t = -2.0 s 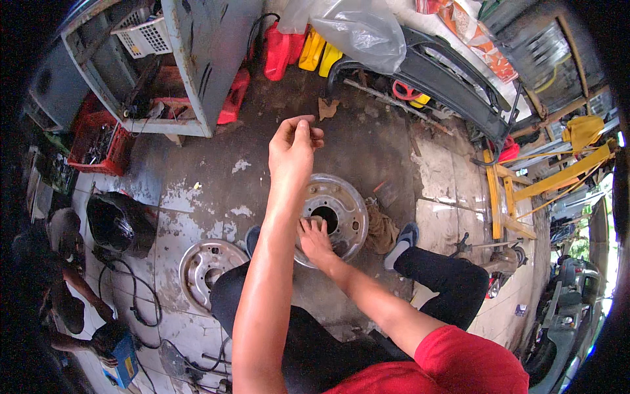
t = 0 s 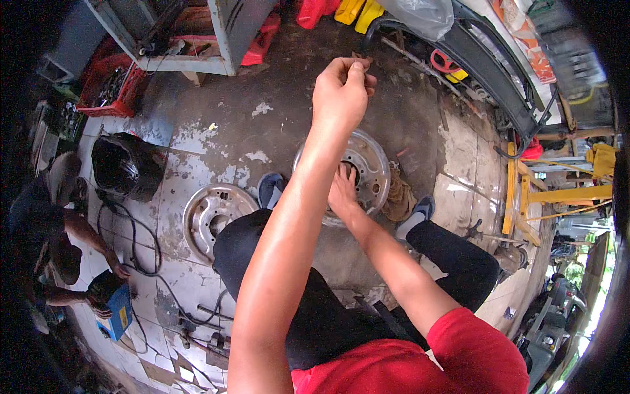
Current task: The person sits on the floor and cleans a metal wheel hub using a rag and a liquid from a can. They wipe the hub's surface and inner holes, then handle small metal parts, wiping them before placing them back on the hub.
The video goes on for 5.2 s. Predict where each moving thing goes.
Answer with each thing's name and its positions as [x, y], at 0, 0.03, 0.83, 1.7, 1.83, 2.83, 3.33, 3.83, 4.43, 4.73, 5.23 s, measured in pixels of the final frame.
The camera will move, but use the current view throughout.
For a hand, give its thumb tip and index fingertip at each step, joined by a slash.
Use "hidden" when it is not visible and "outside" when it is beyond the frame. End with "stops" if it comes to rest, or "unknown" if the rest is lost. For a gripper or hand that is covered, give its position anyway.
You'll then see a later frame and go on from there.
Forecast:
reddish-brown sandpaper piece: hidden hidden hidden hidden hidden [336, 195] [371, 212] [355, 220] [357, 207] [365, 205] [339, 184]
left hand: [355, 60]/[365, 64] [356, 62]/[366, 66] [361, 61]/[367, 64] [368, 62]/[372, 64] [367, 62]/[373, 66] [363, 117]/[356, 110] [305, 184]/[283, 172] [322, 208]/[310, 199] [329, 198]/[314, 190] [313, 208]/[293, 201] [322, 209]/[313, 208]
right hand: [328, 183]/[325, 166] [328, 185]/[325, 168] [326, 188]/[319, 171] [327, 179]/[319, 162] [328, 183]/[319, 164] [337, 209]/[329, 195] [375, 210]/[372, 200] [360, 229]/[356, 218] [372, 201]/[368, 190] [379, 199]/[372, 191] [339, 198]/[330, 181]

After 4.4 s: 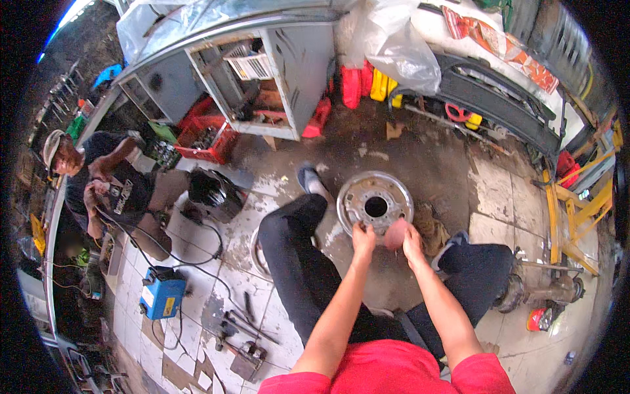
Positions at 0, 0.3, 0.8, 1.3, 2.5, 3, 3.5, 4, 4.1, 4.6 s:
reddish-brown sandpaper piece: [395, 234] [402, 232] [381, 217] [380, 217] [376, 211] [375, 208] [403, 206] [417, 228] [405, 243] [409, 259]
left hand: [371, 225]/[362, 221] [362, 239]/[347, 234] [369, 240]/[364, 242] [369, 241]/[363, 245] [373, 243]/[362, 246] [375, 244]/[365, 247] [366, 217]/[358, 218] [403, 237]/[403, 236] [401, 240]/[398, 236] [407, 250]/[410, 247]
right hand: [406, 227]/[404, 221] [411, 226]/[408, 223] [381, 228]/[374, 214] [371, 231]/[368, 219] [368, 224]/[365, 213] [368, 222]/[365, 210] [420, 200]/[412, 199] [433, 224]/[427, 222] [423, 240]/[419, 236] [408, 257]/[411, 249]

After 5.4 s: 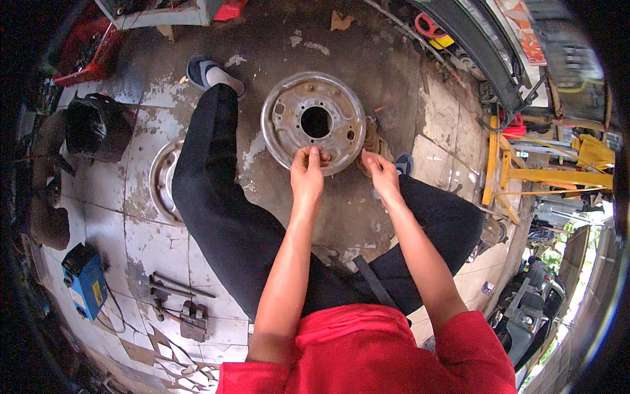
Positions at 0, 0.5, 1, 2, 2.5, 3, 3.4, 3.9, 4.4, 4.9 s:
reddish-brown sandpaper piece: [363, 163] [343, 155] [341, 147] [349, 130] [350, 140] [349, 130] [352, 127] [348, 138] stops
left hand: [315, 148]/[323, 152] [320, 159]/[324, 159] [318, 164]/[321, 164] [296, 174]/[282, 163] [301, 186]/[289, 162] [304, 186]/[291, 162] [305, 184]/[294, 161] [306, 190]/[294, 165] [305, 186]/[293, 157] [300, 188]/[291, 161]
right hand: [370, 160]/[369, 153] [337, 165]/[339, 152] [339, 159]/[342, 142] [334, 146]/[347, 126] [340, 161]/[344, 140] [341, 145]/[344, 128] [349, 144]/[348, 123] [346, 160]/[343, 137] stops

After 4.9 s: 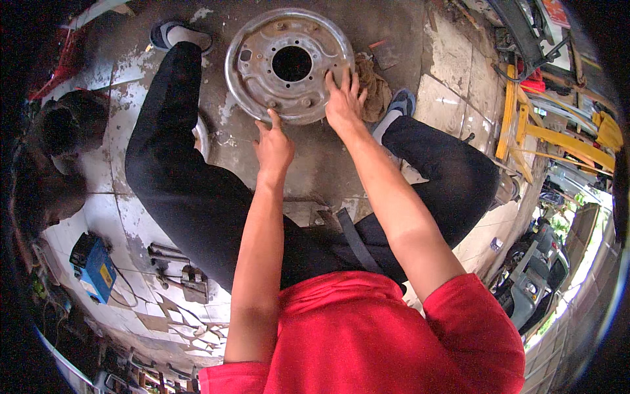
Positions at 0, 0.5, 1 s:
reddish-brown sandpaper piece: [338, 78] [333, 96] [329, 114]
left hand: [281, 138]/[268, 110] [287, 122]/[262, 104] [326, 112]/[322, 106]
right hand: [333, 97]/[330, 72] [322, 106]/[326, 98] [344, 110]/[333, 103]

